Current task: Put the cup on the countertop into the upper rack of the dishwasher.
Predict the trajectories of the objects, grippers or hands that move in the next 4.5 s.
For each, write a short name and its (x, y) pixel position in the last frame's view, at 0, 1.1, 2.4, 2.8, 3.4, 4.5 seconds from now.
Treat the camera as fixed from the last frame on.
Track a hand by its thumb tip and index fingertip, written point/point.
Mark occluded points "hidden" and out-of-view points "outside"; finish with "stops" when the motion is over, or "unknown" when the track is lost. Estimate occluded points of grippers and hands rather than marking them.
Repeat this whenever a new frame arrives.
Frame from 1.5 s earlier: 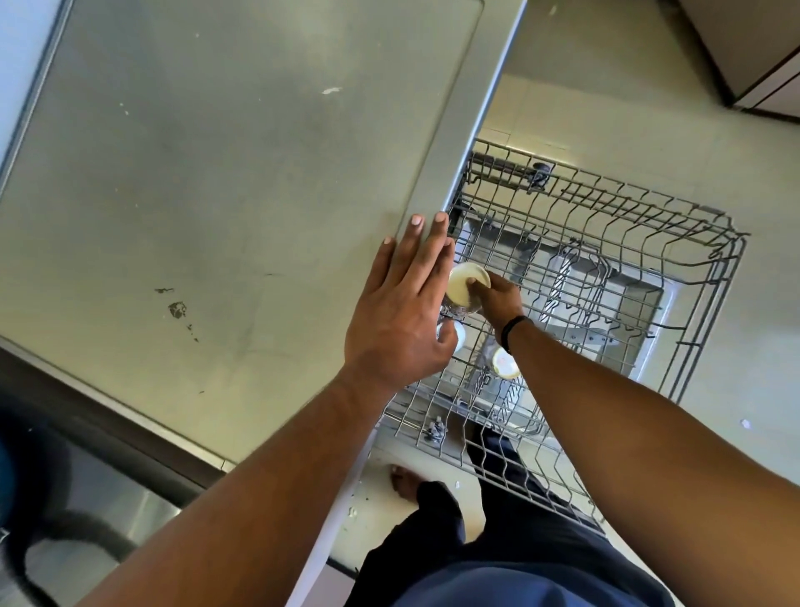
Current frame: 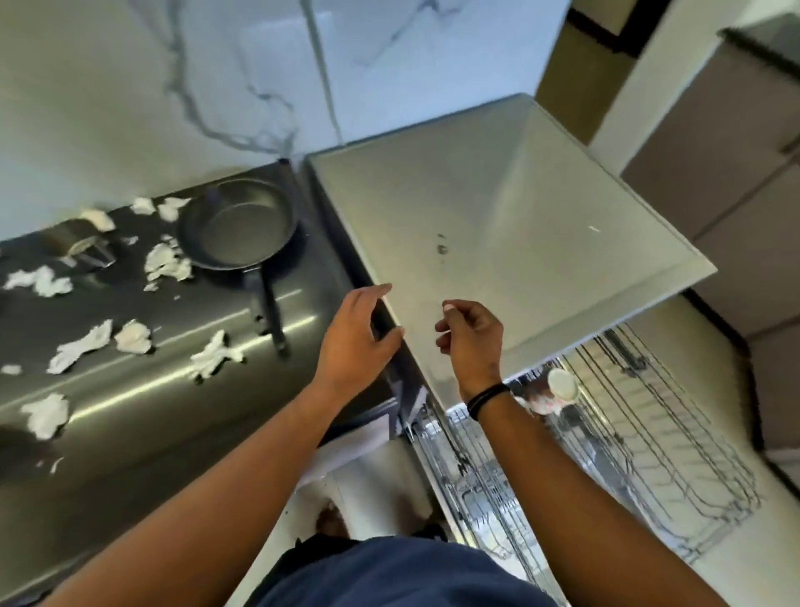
cream mug with red flowers: hidden outside (209, 325) (436, 339) (621, 443) (589, 443)
left hand: (402, 327)/(388, 283) outside (233, 360)/(185, 309) (449, 377)/(428, 313) (634, 479)/(621, 430) (596, 460)/(588, 429)
right hand: (449, 310)/(444, 310) outside (210, 297)/(213, 316) (458, 320)/(443, 326) (661, 437)/(624, 457) (619, 448)/(602, 446)

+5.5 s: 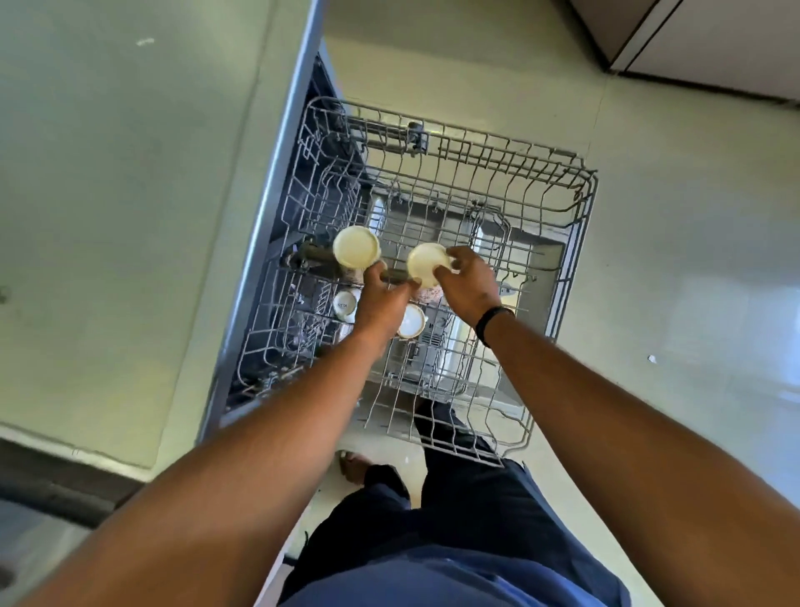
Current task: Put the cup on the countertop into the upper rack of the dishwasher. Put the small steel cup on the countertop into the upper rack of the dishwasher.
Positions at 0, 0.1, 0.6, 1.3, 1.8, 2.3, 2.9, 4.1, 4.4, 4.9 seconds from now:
small steel measuring cup: outside outside outside outside outside outside outside (103, 565) (297, 445) (349, 367)
left hand: (418, 278)/(386, 260) (413, 292)/(379, 272) (246, 428)/(214, 388) outside outside outside outside outside/(6, 601) (245, 464)/(261, 441) (331, 379)/(332, 364)
right hand: (441, 268)/(448, 248) (429, 275)/(434, 256) (255, 396)/(242, 406) outside outside outside outside (150, 587)/(135, 605) (340, 477)/(325, 483) (420, 393)/(407, 385)

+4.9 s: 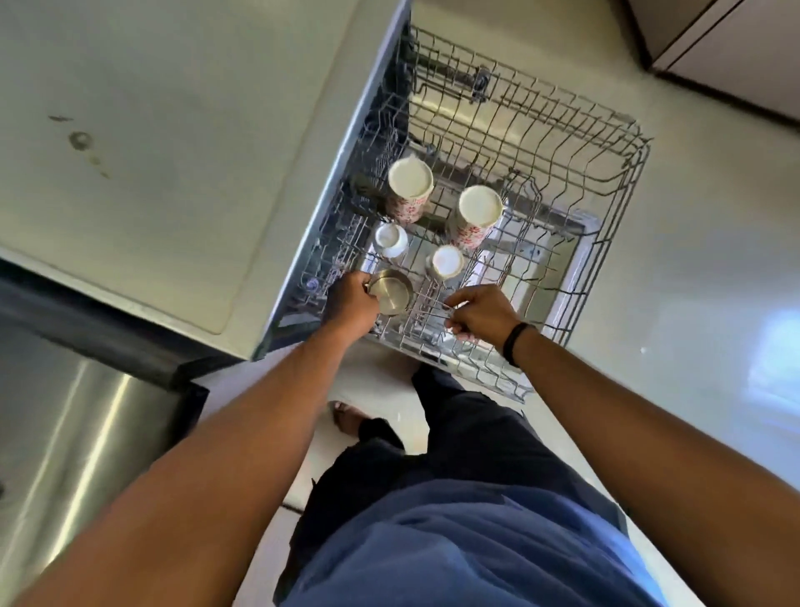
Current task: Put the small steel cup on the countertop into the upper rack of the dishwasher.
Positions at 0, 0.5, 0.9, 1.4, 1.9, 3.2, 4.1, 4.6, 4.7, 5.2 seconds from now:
larger steel measuring cup: outside outside outside outside outside outside outside (112, 280) (143, 261) (369, 150)
left hand: (375, 299)/(376, 286) (376, 294)/(374, 291) (371, 290)/(372, 276) (365, 304)/(362, 276) (240, 350)/(246, 339) outside outside (7, 318)/(7, 301) (11, 303)/(19, 288) (339, 166)/(317, 135)
right hand: (461, 320)/(449, 313) (451, 313)/(437, 299) (446, 304)/(437, 281) (414, 293)/(405, 283) (220, 292)/(206, 293) outside outside (237, 295)/(219, 295) (273, 279)/(252, 280) (481, 194)/(463, 186)

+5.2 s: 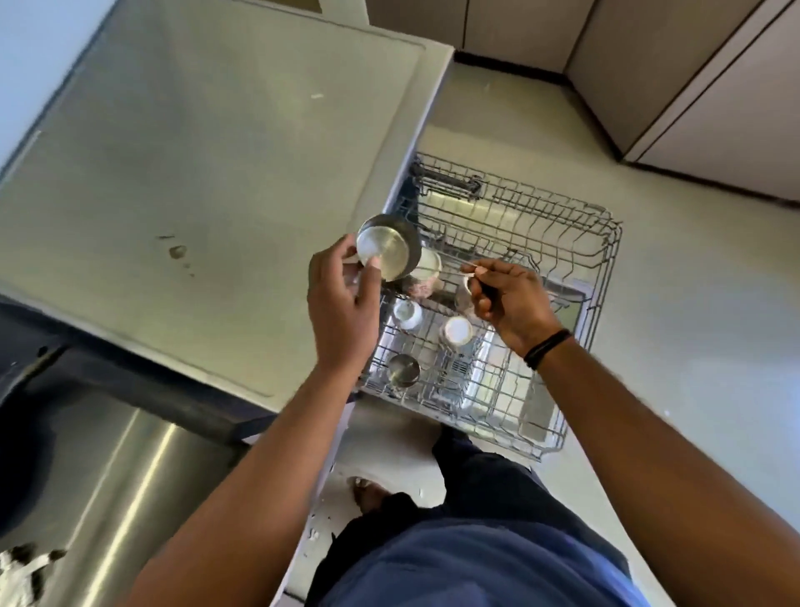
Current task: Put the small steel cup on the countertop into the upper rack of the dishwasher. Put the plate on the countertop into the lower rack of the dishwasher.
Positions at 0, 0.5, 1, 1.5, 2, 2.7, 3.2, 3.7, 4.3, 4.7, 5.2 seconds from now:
larger steel measuring cup: (389, 248) (484, 225) (466, 239) (468, 214) stops
left hand: (368, 262)/(351, 242) (465, 238)/(462, 218) (444, 249)/(447, 239) (448, 226)/(450, 206) (438, 235)/(443, 214) (404, 395)/(410, 389) (344, 444)/(339, 426) (470, 416)/(456, 397) (605, 429)/(585, 416) (656, 473)/(642, 461) (629, 371)/(628, 375)
right hand: (477, 276)/(462, 270) (543, 256)/(536, 249) (523, 257)/(513, 252) (524, 236)/(516, 228) (528, 242)/(526, 233) (489, 374)/(482, 376) (439, 416)/(438, 427) (522, 352)/(514, 354) (627, 333)/(627, 343) (667, 381)/(658, 381) (638, 264)/(631, 268)

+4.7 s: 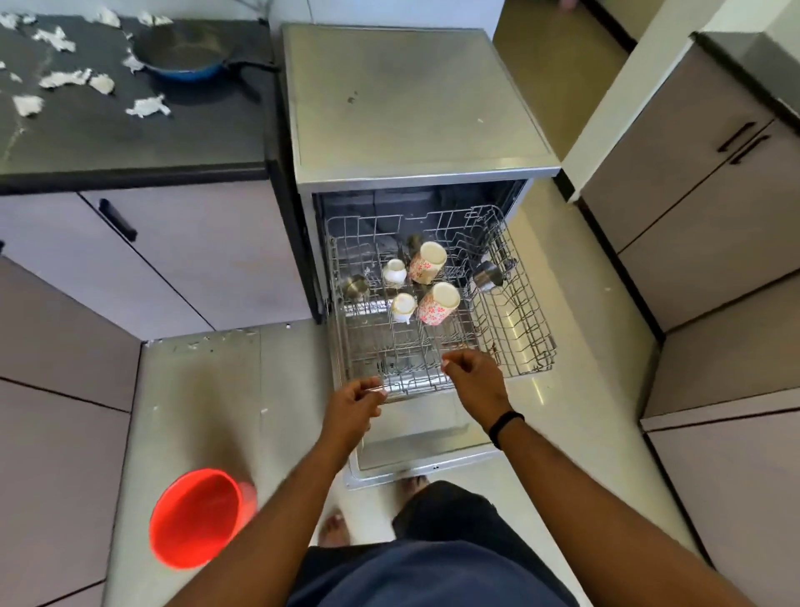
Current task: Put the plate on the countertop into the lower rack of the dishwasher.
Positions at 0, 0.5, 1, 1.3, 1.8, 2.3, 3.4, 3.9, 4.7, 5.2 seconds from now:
upper wire dishwasher rack: (434, 300) (434, 300) (434, 300) (426, 308) (424, 307) (421, 282) (407, 220) (402, 200) (403, 194) (406, 194)
left hand: (381, 393)/(384, 386) (444, 388)/(443, 398) (418, 372)/(421, 381) (415, 384)/(419, 385) (419, 388)/(406, 388) (409, 356)/(412, 350) (396, 269)/(405, 270) (389, 239)/(397, 242) (386, 219)/(389, 223) (395, 217)/(397, 229)
right hand: (445, 364)/(442, 362) (517, 340)/(513, 342) (468, 377)/(468, 372) (454, 389)/(460, 386) (452, 383)/(467, 387) (440, 360)/(459, 360) (423, 273)/(438, 274) (412, 247)/(426, 244) (409, 230)/(421, 223) (418, 231)/(423, 222)

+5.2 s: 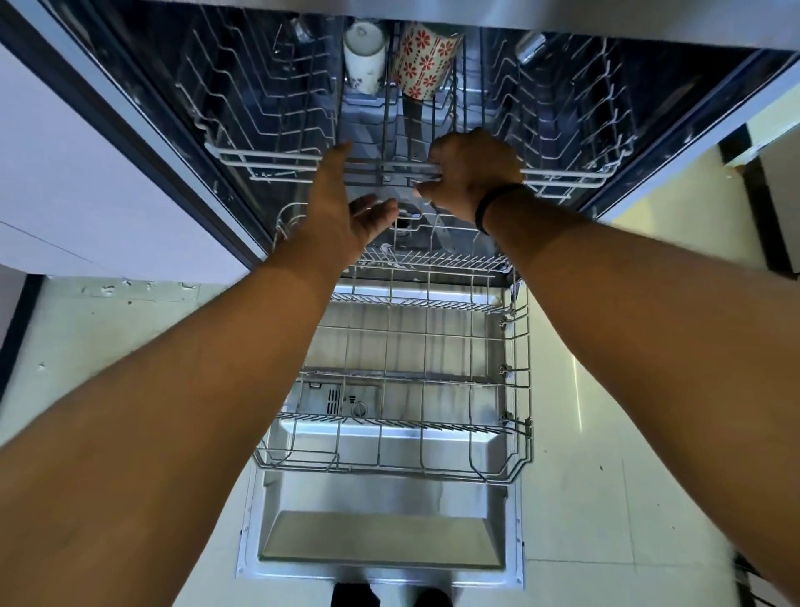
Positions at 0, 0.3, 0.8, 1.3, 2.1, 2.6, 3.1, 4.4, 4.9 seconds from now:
upper wire dishwasher rack: (406, 88) (413, 141) (413, 141) (413, 141) (413, 141) (413, 141) hidden hidden hidden
left hand: (360, 142)/(371, 173) (406, 221)/(409, 250) unknown
right hand: (416, 185)/(435, 164) (470, 264)/(479, 217) unknown

